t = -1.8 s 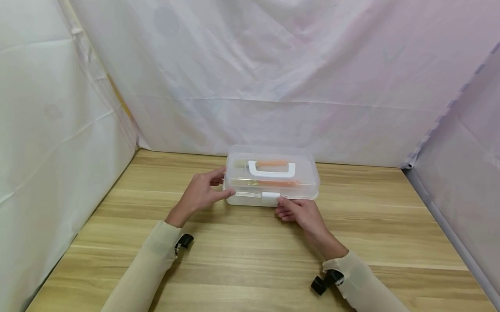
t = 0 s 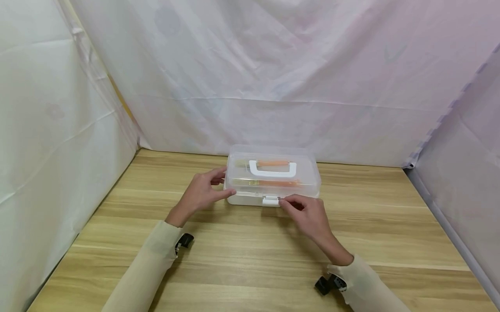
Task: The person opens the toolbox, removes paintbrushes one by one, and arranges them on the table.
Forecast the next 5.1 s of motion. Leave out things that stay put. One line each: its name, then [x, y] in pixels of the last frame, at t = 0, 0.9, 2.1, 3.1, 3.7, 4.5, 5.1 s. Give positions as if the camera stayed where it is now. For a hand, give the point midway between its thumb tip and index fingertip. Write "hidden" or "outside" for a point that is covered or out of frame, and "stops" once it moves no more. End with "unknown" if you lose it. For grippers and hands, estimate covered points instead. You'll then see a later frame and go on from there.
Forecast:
right hand: [280, 204] [276, 215] [313, 188] stops

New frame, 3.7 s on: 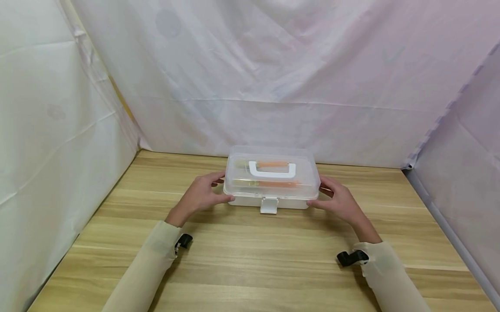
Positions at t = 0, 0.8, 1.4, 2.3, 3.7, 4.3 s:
left hand: [233, 186] [232, 185] [231, 183] [230, 183] [228, 175] [227, 171]
right hand: [311, 189] [311, 189] [312, 188] [314, 187] [321, 179] [324, 177]

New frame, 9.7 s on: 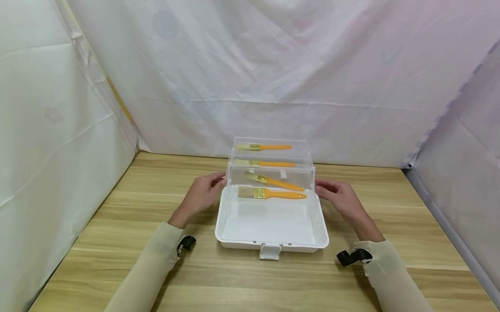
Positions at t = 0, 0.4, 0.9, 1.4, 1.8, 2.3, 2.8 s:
right hand: [315, 184] [316, 184] [318, 186] [321, 182] [325, 178] [320, 173] [287, 174]

